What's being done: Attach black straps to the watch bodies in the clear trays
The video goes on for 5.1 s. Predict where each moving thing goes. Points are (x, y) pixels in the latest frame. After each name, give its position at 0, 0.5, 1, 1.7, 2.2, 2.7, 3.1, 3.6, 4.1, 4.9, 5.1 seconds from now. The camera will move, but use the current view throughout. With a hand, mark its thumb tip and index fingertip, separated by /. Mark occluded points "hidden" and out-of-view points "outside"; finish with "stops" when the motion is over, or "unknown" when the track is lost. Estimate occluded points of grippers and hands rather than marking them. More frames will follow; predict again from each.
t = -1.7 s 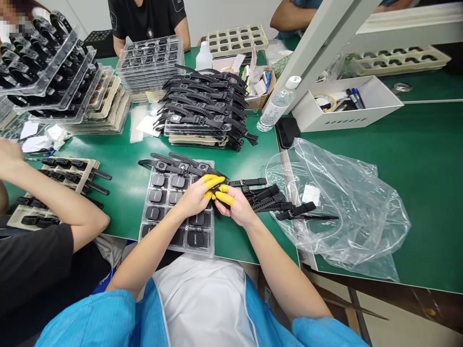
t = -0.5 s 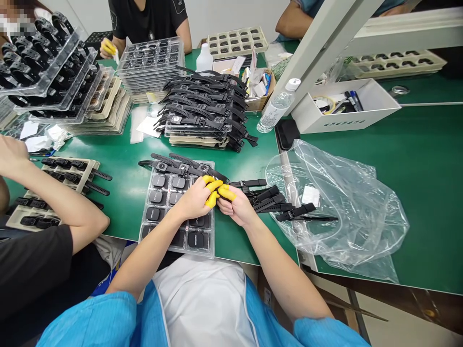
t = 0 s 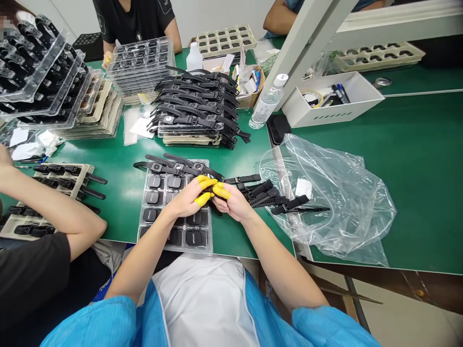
black watch with strap: (211, 191) (195, 182) stops
black watch body: (174, 181) hidden hidden (171, 180) (172, 172) (207, 189) (210, 187) (209, 189) (199, 185) (200, 186) (184, 171)
black watch strap: (245, 178) (245, 178) (245, 178) (245, 179) (234, 188) (217, 202) (218, 196) (216, 198) (218, 203) (219, 201) (205, 192)
left hand: (209, 195)/(220, 182) (179, 179)/(183, 179) (181, 172)/(181, 170) (173, 185)/(172, 183) (180, 173)/(179, 168) (197, 190)/(215, 181) (203, 190)/(216, 178) (205, 191)/(215, 184) (205, 187)/(204, 180) (209, 186)/(207, 181) (189, 172)/(184, 168)
right hand: (213, 186)/(214, 194) (219, 189)/(218, 195) (218, 186)/(215, 186) (252, 182)/(253, 179) (234, 180)/(226, 182) (208, 194)/(208, 199) (213, 188)/(215, 194) (210, 189)/(213, 196) (209, 188)/(206, 196) (211, 189)/(209, 194) (207, 193)/(203, 201)

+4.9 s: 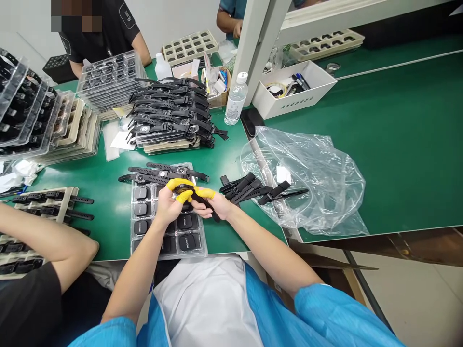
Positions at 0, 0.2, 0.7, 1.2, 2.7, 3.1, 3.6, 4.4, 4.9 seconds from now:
black watch body: (184, 191) (165, 179) (191, 186) (192, 195) (161, 193) stops
black watch body: (140, 193) (140, 193) (140, 193) (140, 193) hidden (143, 196) (140, 197) (133, 188) (194, 192)
black watch strap: (204, 202) (188, 196) (200, 197) (197, 200) (182, 197) (182, 197) (182, 197) (182, 197) hidden
black watch strap: hidden hidden hidden hidden (242, 182) (249, 181) (229, 178) (204, 197) (203, 201)
left hand: (191, 190)/(189, 185) (167, 180)/(164, 177) (189, 188)/(191, 176) (186, 197)/(198, 182) (151, 194)/(155, 198) (155, 188)/(153, 188) (141, 202)/(141, 197) (141, 190)/(140, 185) (190, 197)/(203, 183)
right hand: (193, 192)/(193, 198) (189, 197)/(188, 205) (193, 194)/(194, 194) (192, 195)/(196, 197) (232, 180)/(240, 167) (239, 180)/(252, 177) (222, 177)/(229, 175) (201, 190)/(200, 192) (197, 196)/(199, 201)

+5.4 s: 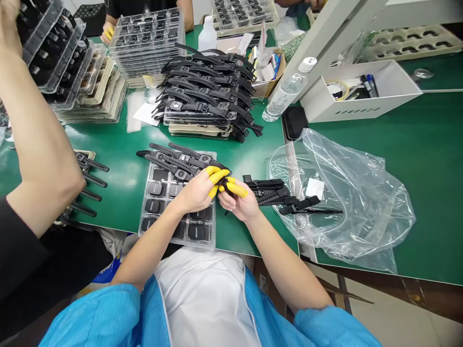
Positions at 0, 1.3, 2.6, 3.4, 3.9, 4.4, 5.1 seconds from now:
black watch body: (221, 180) (207, 172) (221, 185) (162, 173) stops
black watch body: (198, 194) (198, 194) (198, 194) (198, 194) (198, 194) (198, 194) (209, 178)
black watch strap: (229, 190) (219, 187) (228, 193) (184, 178) (181, 179) hidden hidden
black watch strap: hidden hidden hidden hidden (267, 182) (262, 175) (237, 192)
left hand: (215, 186)/(230, 172) (207, 167)/(207, 157) (218, 188)/(226, 178) (160, 174)/(167, 174) (149, 167)/(151, 169) (191, 195)/(191, 192) (209, 184)/(208, 181)
right hand: (226, 182)/(223, 188) (223, 181)/(223, 182) (221, 183)/(224, 189) (247, 175)/(249, 172) (267, 179)/(278, 181) (268, 170)/(271, 165) (242, 177)/(235, 181)

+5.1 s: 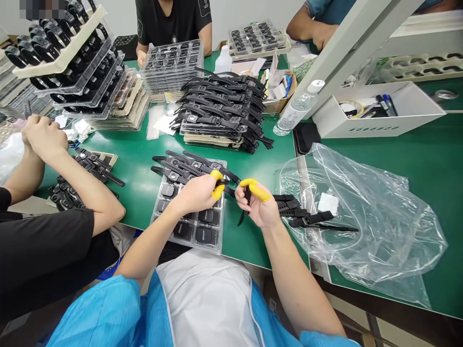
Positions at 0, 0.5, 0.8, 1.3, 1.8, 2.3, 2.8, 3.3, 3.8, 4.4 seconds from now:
black watch body: (219, 184) (231, 189) (230, 190) (231, 188) (228, 192) (227, 191) (226, 192) (226, 193) (220, 186) (187, 164)
black watch strap: (246, 198) (238, 202) (237, 202) (238, 198) (236, 198) (235, 200) (233, 199) (233, 200) (235, 203) (216, 187)
left hand: (219, 189)/(218, 187) (221, 193)/(239, 180) (221, 193)/(238, 182) (226, 193)/(239, 181) (225, 194)/(231, 188) (225, 193)/(231, 190) (224, 194)/(231, 190) (222, 197)/(226, 192) (227, 190)/(229, 182) (196, 159)/(185, 162)
right hand: (251, 183)/(244, 187) (232, 193)/(230, 195) (231, 192)/(231, 197) (236, 187)/(237, 194) (233, 188)/(235, 198) (232, 190)/(230, 198) (229, 190)/(228, 197) (228, 190)/(227, 199) (232, 189)/(229, 191) (225, 191)/(223, 200)

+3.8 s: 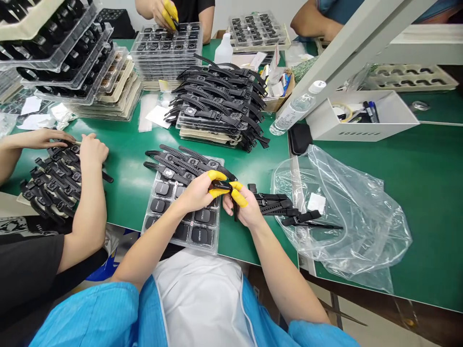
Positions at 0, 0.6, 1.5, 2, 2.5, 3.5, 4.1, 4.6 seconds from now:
black watch body: (219, 185) (185, 160) (225, 188) (227, 190) (225, 192) (225, 191) (219, 183) (207, 196)
black watch strap: (234, 202) (215, 186) (232, 199) (233, 199) (232, 199) (232, 199) (235, 194) (223, 202)
left hand: (226, 190)/(227, 181) (196, 156)/(183, 158) (214, 189)/(235, 180) (222, 191)/(237, 183) (222, 194)/(232, 185) (223, 195)/(233, 184) (212, 186)/(222, 168) (191, 185)/(191, 187)
right hand: (233, 189)/(227, 190) (224, 190)/(221, 200) (228, 191)/(229, 196) (232, 191)/(232, 196) (228, 191)/(229, 196) (228, 189)/(230, 197) (228, 196)/(226, 196) (231, 203)/(229, 206)

